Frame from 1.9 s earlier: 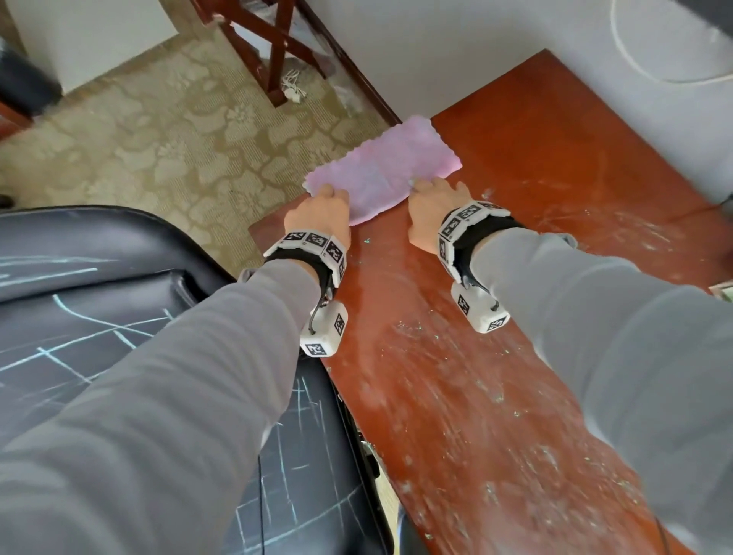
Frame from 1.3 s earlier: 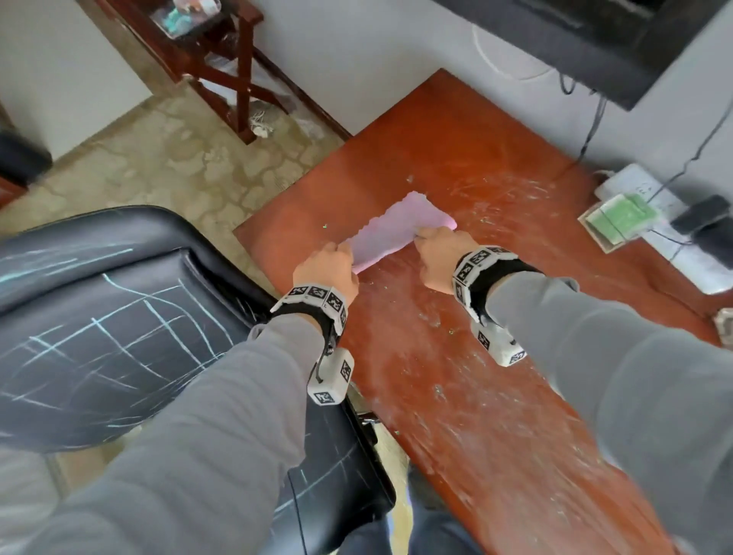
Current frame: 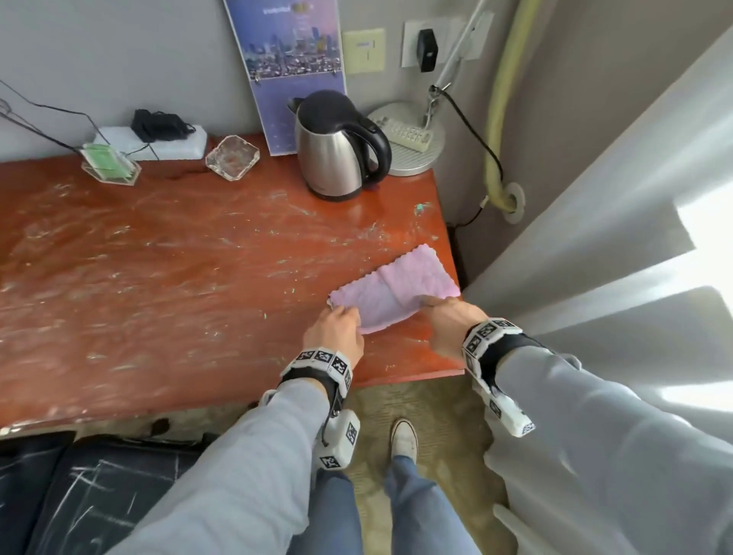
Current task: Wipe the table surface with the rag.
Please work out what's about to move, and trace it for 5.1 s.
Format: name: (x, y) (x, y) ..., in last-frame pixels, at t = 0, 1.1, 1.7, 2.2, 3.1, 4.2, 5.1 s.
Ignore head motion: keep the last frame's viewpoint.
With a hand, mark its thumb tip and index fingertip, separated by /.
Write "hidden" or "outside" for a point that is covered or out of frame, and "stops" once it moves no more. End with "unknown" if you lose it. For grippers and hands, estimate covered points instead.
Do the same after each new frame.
pink cleaning rag: (395, 288) (383, 329) (375, 360) (401, 357) (392, 358) (340, 341) (381, 331)
left hand: (354, 328)/(357, 325) (325, 398)/(314, 348) (314, 409)/(309, 352) (312, 402)/(308, 349) (318, 398)/(311, 350) (351, 357)/(341, 318) (409, 347)/(398, 314)
right hand: (437, 332)/(423, 302) (380, 359)/(369, 321) (352, 396)/(345, 360) (379, 385)/(372, 353) (382, 392)/(364, 364) (407, 349)/(415, 308) (448, 358)/(443, 314)

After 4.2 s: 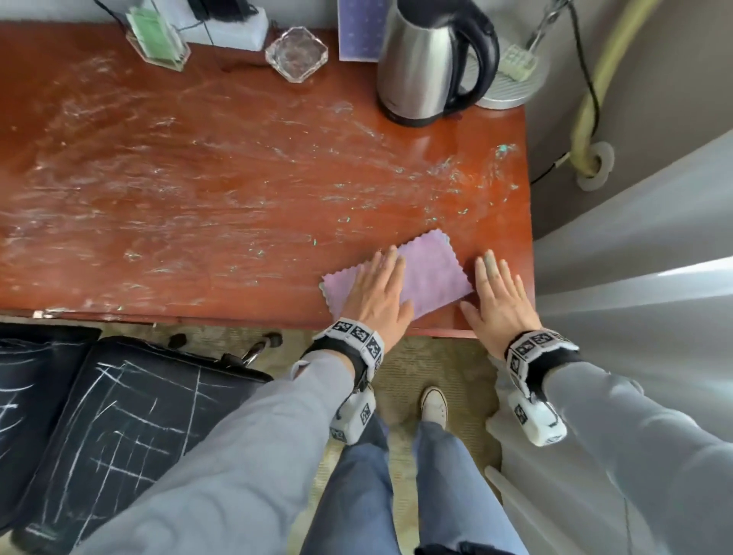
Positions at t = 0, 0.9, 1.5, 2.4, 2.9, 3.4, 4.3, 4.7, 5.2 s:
pink cleaning rag: (396, 280) (440, 278) (458, 256) (483, 224) (495, 181) (457, 198) (507, 156) (453, 183) (470, 170)
left hand: (406, 299)/(400, 256) (467, 300)/(461, 263) (494, 278)/(495, 243) (492, 260)/(516, 222) (468, 288)/(475, 249) (479, 282)/(460, 257) (473, 252)/(484, 218) (454, 260)/(468, 225) (455, 260)/(470, 225)
right hand: (466, 301)/(481, 260) (506, 319)/(510, 272) (511, 301)/(506, 257) (522, 274)/(518, 273) (486, 218)/(474, 189) (454, 239)/(440, 212) (488, 175)/(482, 157) (447, 209)/(425, 176) (458, 200)/(435, 160)

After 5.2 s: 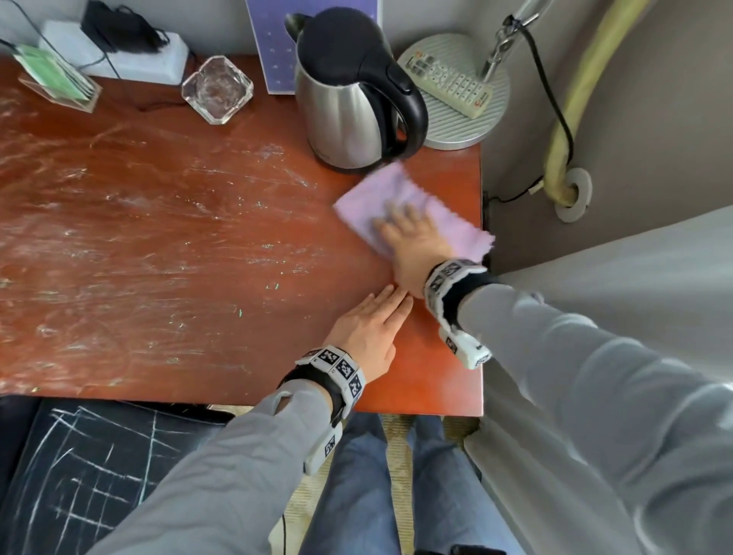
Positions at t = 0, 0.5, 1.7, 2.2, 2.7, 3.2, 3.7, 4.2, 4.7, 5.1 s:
pink cleaning rag: (412, 225) (466, 190) (428, 220) (389, 287) (395, 305) (325, 363) (244, 349) (262, 339) (238, 309) (229, 273)
left hand: (392, 334)/(410, 292) (393, 326)/(411, 289) (350, 364)/(359, 318) (345, 401)/(351, 351) (341, 439)/(344, 390) (340, 410)/(334, 365) (307, 373)/(288, 330) (320, 368)/(308, 326) (292, 332)/(282, 293) (275, 307)/(273, 269)
right hand: (400, 259)/(374, 214) (437, 224)/(440, 175) (394, 273)/(383, 231) (356, 344)/(334, 311) (379, 365)/(344, 334) (393, 381)/(400, 327) (378, 379)/(403, 335) (377, 378)/(399, 330) (356, 363)/(388, 310) (355, 362)/(386, 308)

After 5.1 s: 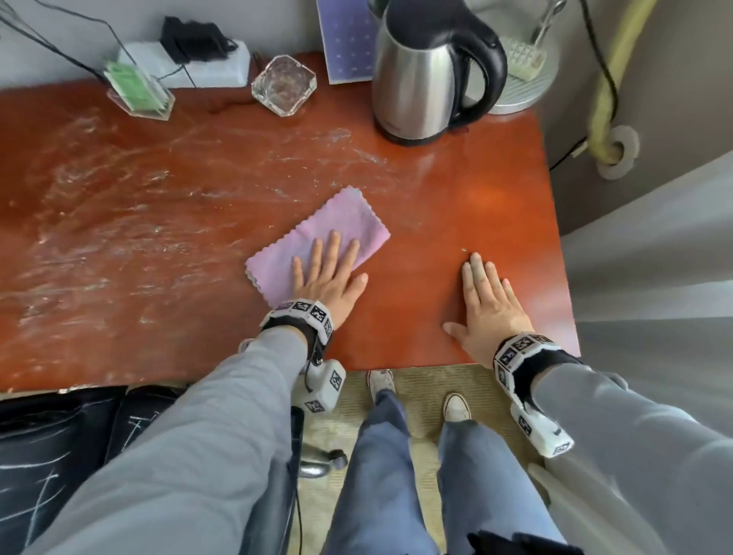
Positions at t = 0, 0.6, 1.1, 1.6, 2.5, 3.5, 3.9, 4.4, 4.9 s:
pink cleaning rag: (317, 247) (359, 210) (364, 218) (425, 212) (398, 208) (341, 192) (301, 181) (282, 172) (283, 166)
left hand: (364, 275)/(356, 241) (413, 239)/(396, 204) (412, 238)/(393, 209) (470, 227)/(457, 203) (445, 235)/(438, 208) (393, 210)/(380, 183) (356, 190)/(343, 156) (330, 159)/(317, 132) (332, 161)/(323, 135)
right hand: (446, 319)/(470, 264) (473, 305)/(508, 246) (493, 317)/(515, 250) (493, 315)/(517, 249) (430, 283)/(459, 218) (396, 266)/(407, 174) (395, 264)/(403, 169) (393, 264)/(400, 164) (396, 264)/(400, 163)

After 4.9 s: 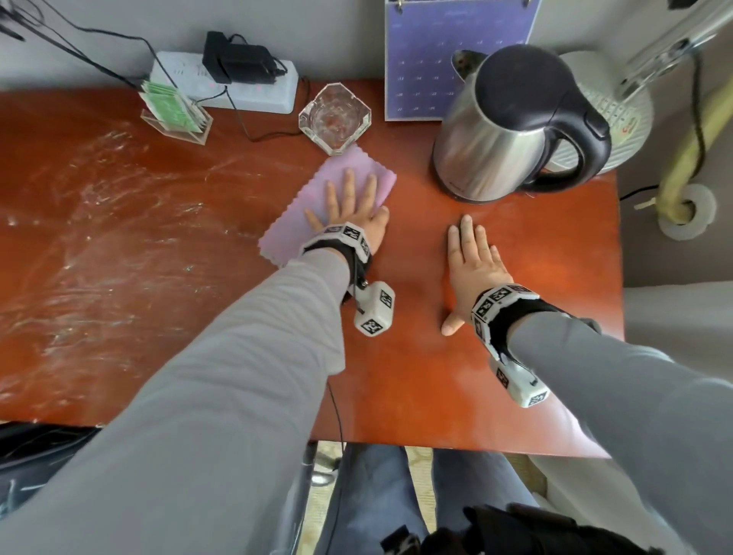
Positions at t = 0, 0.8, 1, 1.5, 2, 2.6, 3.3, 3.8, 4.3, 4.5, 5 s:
pink cleaning rag: (326, 211) (378, 228) (326, 215) (307, 230) (317, 223) (263, 216) (263, 219) (237, 222) (247, 217) (203, 195) (212, 214)
left hand: (381, 211)/(372, 178) (442, 240)/(430, 203) (380, 212)/(367, 180) (356, 216)/(335, 184) (361, 231)/(351, 195) (317, 209)/(299, 170) (300, 215)/(280, 183) (273, 212)/(256, 179) (288, 214)/(286, 177) (244, 184)/(229, 149) (260, 206)/(250, 170)
right hand: (442, 338)/(458, 225) (442, 337)/(459, 225) (445, 338)/(459, 224) (365, 303)/(374, 205) (363, 302)/(372, 208) (395, 251)/(392, 202) (394, 264)/(392, 206) (381, 256)/(381, 204) (365, 255)/(367, 195) (368, 254)/(368, 197) (359, 270)/(365, 199)

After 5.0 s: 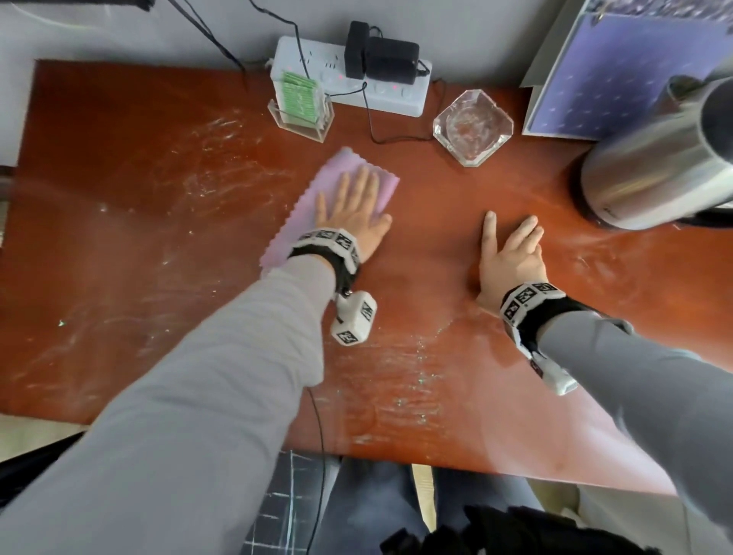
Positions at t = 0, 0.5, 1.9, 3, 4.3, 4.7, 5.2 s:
pink cleaning rag: (330, 217) (397, 294) (474, 373) (500, 429) (437, 446) (430, 422) (377, 421)
left hand: (386, 214)/(374, 174) (463, 315)/(459, 268) (546, 396)/(526, 340) (414, 474)/(388, 415) (380, 490)/(353, 434) (366, 481)/(347, 431) (441, 451)/(420, 403)
right hand: (478, 289)/(499, 216) (527, 312)/(516, 261) (573, 395)/(575, 345) (447, 454)/(444, 412) (388, 495)/(379, 449) (383, 465)/(370, 417) (459, 380)/(458, 334)

